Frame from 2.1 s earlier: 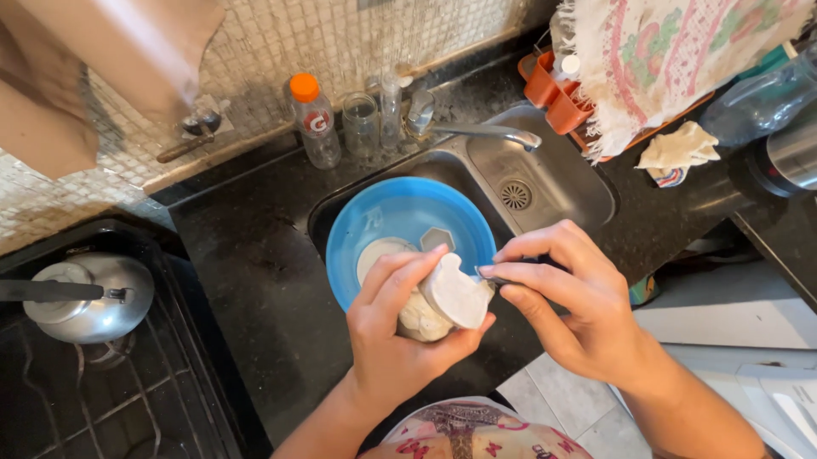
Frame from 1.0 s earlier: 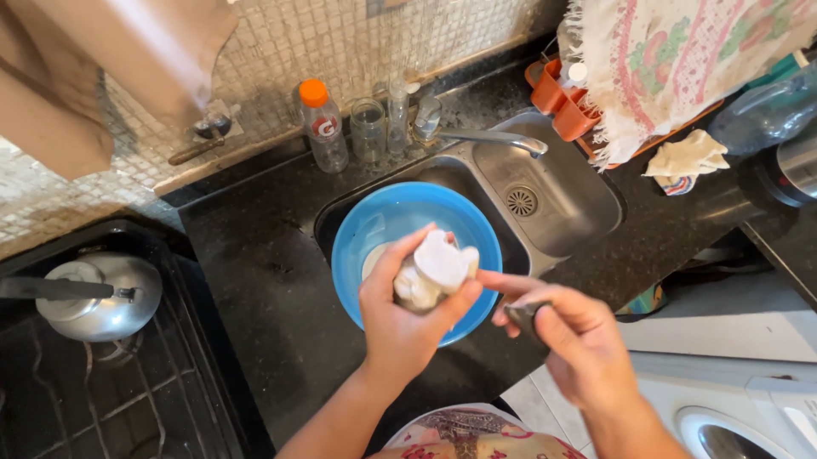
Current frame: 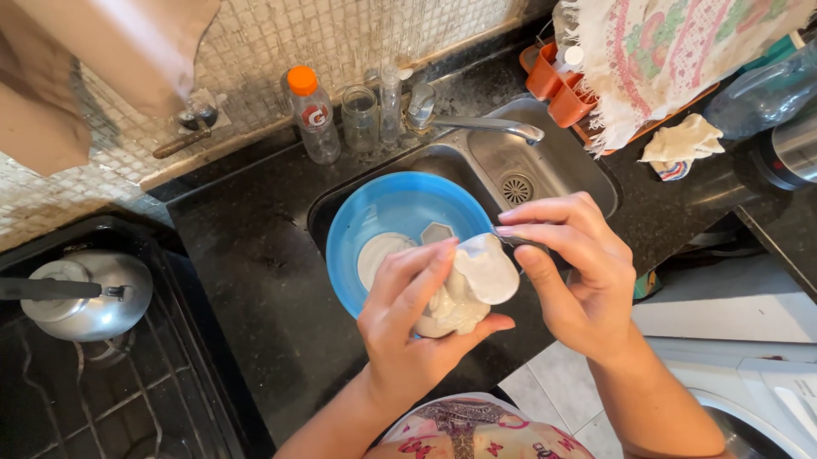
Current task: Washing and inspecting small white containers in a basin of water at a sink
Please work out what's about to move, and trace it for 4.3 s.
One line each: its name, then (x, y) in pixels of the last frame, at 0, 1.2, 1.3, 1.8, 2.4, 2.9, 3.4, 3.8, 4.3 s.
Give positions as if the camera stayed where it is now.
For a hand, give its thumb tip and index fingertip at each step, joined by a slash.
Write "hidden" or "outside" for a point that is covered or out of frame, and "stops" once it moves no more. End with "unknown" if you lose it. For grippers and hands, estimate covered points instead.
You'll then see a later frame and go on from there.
white figurine-shaped pot: (465, 286) (493, 244) (488, 241) (489, 244) (490, 246) (488, 240) (488, 236) (479, 232) (476, 227)
dark piece of sandpaper: (516, 238) (504, 178) (507, 177) (512, 184) (513, 185) (509, 183) (510, 188) (523, 209) (517, 203)
left hand: (510, 318)/(451, 254) (536, 272)/(480, 204) (530, 269)/(474, 205) (530, 270)/(475, 208) (534, 275)/(477, 207) (530, 267)/(474, 208) (530, 259)/(477, 206) (523, 256)/(467, 201) (518, 248)/(460, 193)
right hand: (523, 249)/(504, 233) (535, 188)/(506, 178) (533, 186)/(504, 176) (534, 192)/(507, 182) (536, 193)/(509, 184) (534, 194)/(511, 184) (533, 198)/(513, 182) (550, 218)/(527, 205) (543, 214)/(521, 200)

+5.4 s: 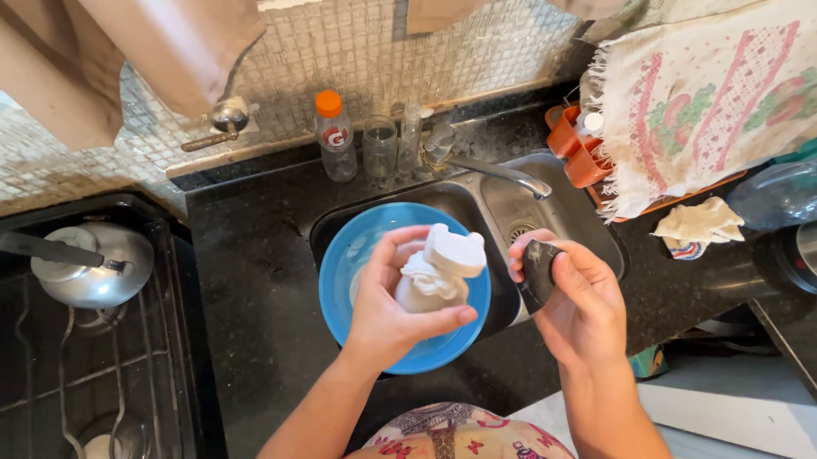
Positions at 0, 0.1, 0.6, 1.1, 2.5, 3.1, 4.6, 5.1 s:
white figurine-shaped pot: (439, 269) (440, 274) (441, 249) (391, 257) (395, 260) (396, 259) (278, 287) (281, 292)
dark piece of sandpaper: (537, 272) (537, 270) (507, 279) (438, 257) (546, 334) stops
left hand: (472, 315)/(435, 237) (469, 320)/(434, 243) (448, 260)/(429, 218) (408, 277)/(388, 249) (404, 271)/(386, 260) (413, 274)/(395, 255) (307, 297)/(269, 275) (312, 304)/(261, 274)
right hand: (560, 260)/(529, 262) (559, 260)/(531, 254) (523, 263)/(507, 252) (429, 242)/(424, 245) (404, 255)/(399, 252) (406, 259)/(402, 251) (422, 283)/(403, 302) (421, 287)/(405, 301)

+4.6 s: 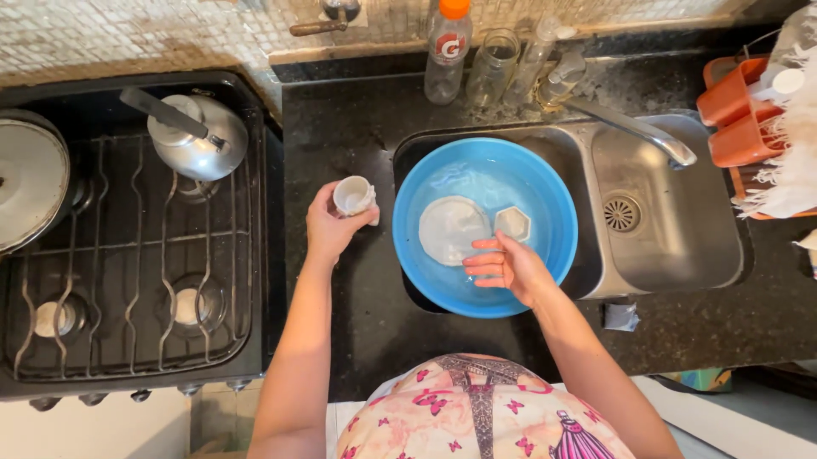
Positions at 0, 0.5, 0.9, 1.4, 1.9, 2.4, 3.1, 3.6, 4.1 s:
white figurine-shaped pot: (355, 199) (357, 203) (356, 205) (358, 205) (358, 203) (458, 203) (494, 207) (481, 207) (486, 226)
dark piece of sandpaper: (620, 316) (620, 316) (620, 316) (620, 316) (620, 316) (620, 316) (620, 316) (620, 316) (601, 305)
left hand: (381, 215)/(348, 185) (384, 223)/(342, 182) (380, 218)/(348, 182) (378, 219)/(347, 183) (384, 221)/(346, 179) (442, 180)/(460, 195) (455, 174)/(495, 168) (501, 211)/(482, 194) (478, 197)/(495, 210)
right hand: (498, 230)/(472, 244) (496, 234)/(475, 245) (496, 235)/(476, 245) (495, 238)/(477, 245) (535, 231)/(521, 231) (508, 194)/(503, 187) (510, 235)/(515, 212) (500, 234)/(510, 223) (576, 290)/(579, 280)

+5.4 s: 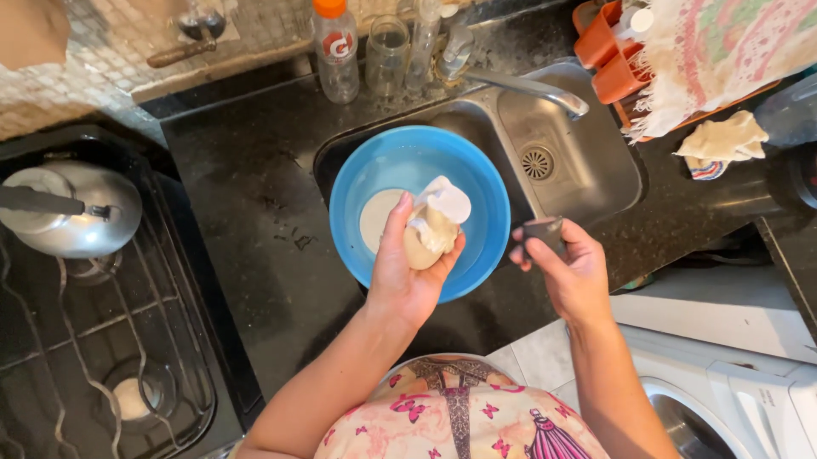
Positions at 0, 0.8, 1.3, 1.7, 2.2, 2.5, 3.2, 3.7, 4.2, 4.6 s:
white figurine-shaped pot: (435, 222) (438, 245) (446, 247) (448, 249) (451, 248) stops
dark piece of sandpaper: (543, 238) (525, 207) (517, 231) (522, 233) (530, 230) (518, 252) (535, 205) (516, 210) (522, 219) (528, 219)
left hand: (406, 192)/(430, 205) (434, 226)/(421, 220) (440, 224)/(438, 222) (441, 223)/(439, 225) (437, 221)/(438, 224) (440, 218)/(439, 222) (443, 216)/(447, 218) (444, 216)/(444, 219) (445, 213)/(449, 218) (442, 215)/(451, 220)
right hand: (527, 242)/(529, 227) (525, 218)/(522, 203) (510, 256)/(495, 243) (518, 255)/(501, 246) (523, 246)/(507, 243) (523, 266)/(499, 256) (532, 220)/(508, 214) (532, 226)/(492, 216) (527, 240)/(498, 232) (529, 239)/(503, 230)

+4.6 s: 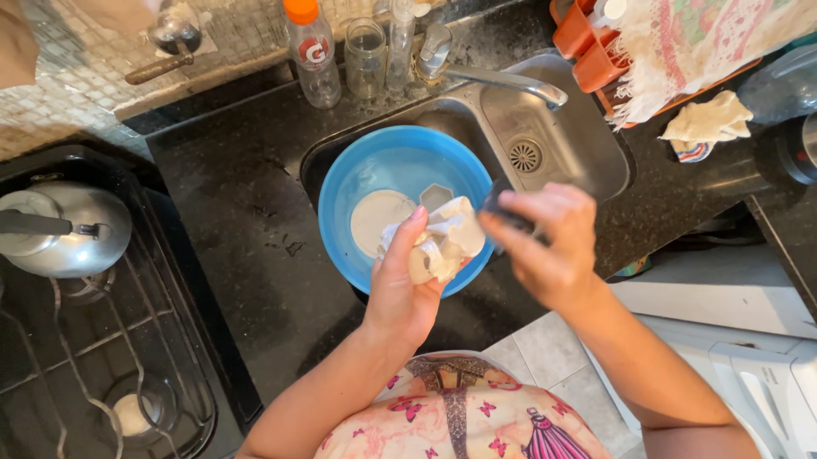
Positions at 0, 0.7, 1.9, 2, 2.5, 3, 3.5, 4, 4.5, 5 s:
white figurine-shaped pot: (437, 240) (377, 224) (410, 205) (414, 204) (428, 218) (435, 220) (287, 204) (275, 210) (273, 218) (273, 218)
dark piece of sandpaper: (508, 210) (520, 257) (529, 266) stops
white hexagonal pot: (435, 198) (435, 198) (435, 198) (435, 198) (435, 198) (435, 198) (435, 198) (436, 199) (431, 184) (414, 193)
left hand: (424, 212)/(435, 217) (355, 197)/(366, 204) (408, 180)/(396, 207) (418, 182)/(390, 200) (448, 218)/(428, 193) (447, 184)/(443, 207) (303, 228)/(295, 180) (290, 230)/(276, 187) (308, 228)/(274, 178) (371, 182)/(409, 185)
right hand: (507, 230)/(482, 224) (528, 262)/(517, 254) (416, 195)/(419, 175) (423, 206)/(429, 192) (443, 251)/(447, 238) (449, 239)/(456, 212) (452, 242)/(453, 218) (435, 212)/(450, 185) (422, 202)/(445, 173) (406, 225)/(428, 169)

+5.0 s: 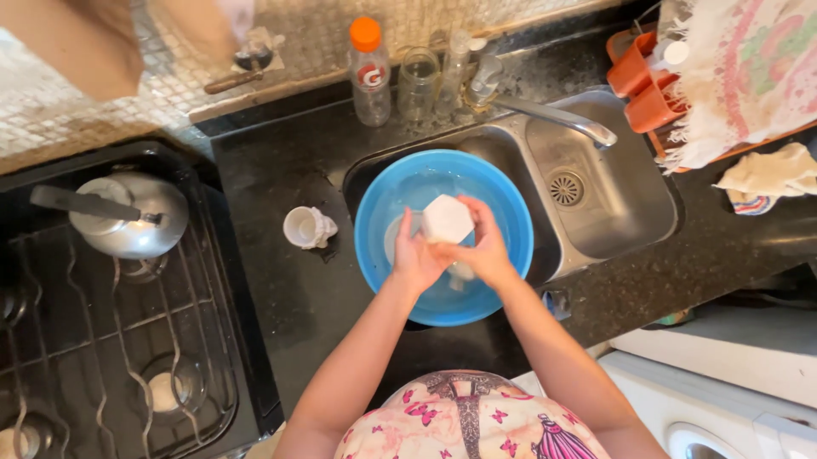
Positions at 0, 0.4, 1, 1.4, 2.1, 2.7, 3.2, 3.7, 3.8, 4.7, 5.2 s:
dark piece of sandpaper: (557, 303) (558, 303) (560, 303) (523, 259) (536, 225) (533, 207) (569, 220) (555, 252) (547, 246) (578, 234) (526, 203)
white hexagonal pot: (447, 219) (437, 219) (453, 235) (467, 240) (519, 271) (509, 262) (475, 232) (484, 236) (483, 237) (480, 237) (467, 223)
left hand: (406, 204)/(443, 211) (407, 199)/(443, 194) (431, 212)/(441, 212) (476, 237)/(455, 207) (540, 289)/(520, 226) (523, 269)/(521, 222) (445, 207)/(476, 208) (459, 222)/(490, 201) (464, 225)/(492, 204) (447, 226)/(484, 199) (482, 245)/(454, 188)
right hand: (435, 250)/(463, 197) (490, 279)/(501, 245) (545, 302)/(567, 287) (538, 256)/(531, 238) (521, 222)/(559, 210) (541, 196)/(544, 204) (555, 221)/(571, 228) (567, 274)/(538, 266) (557, 265)/(531, 260) (583, 228)/(581, 226) (531, 225)/(535, 193)

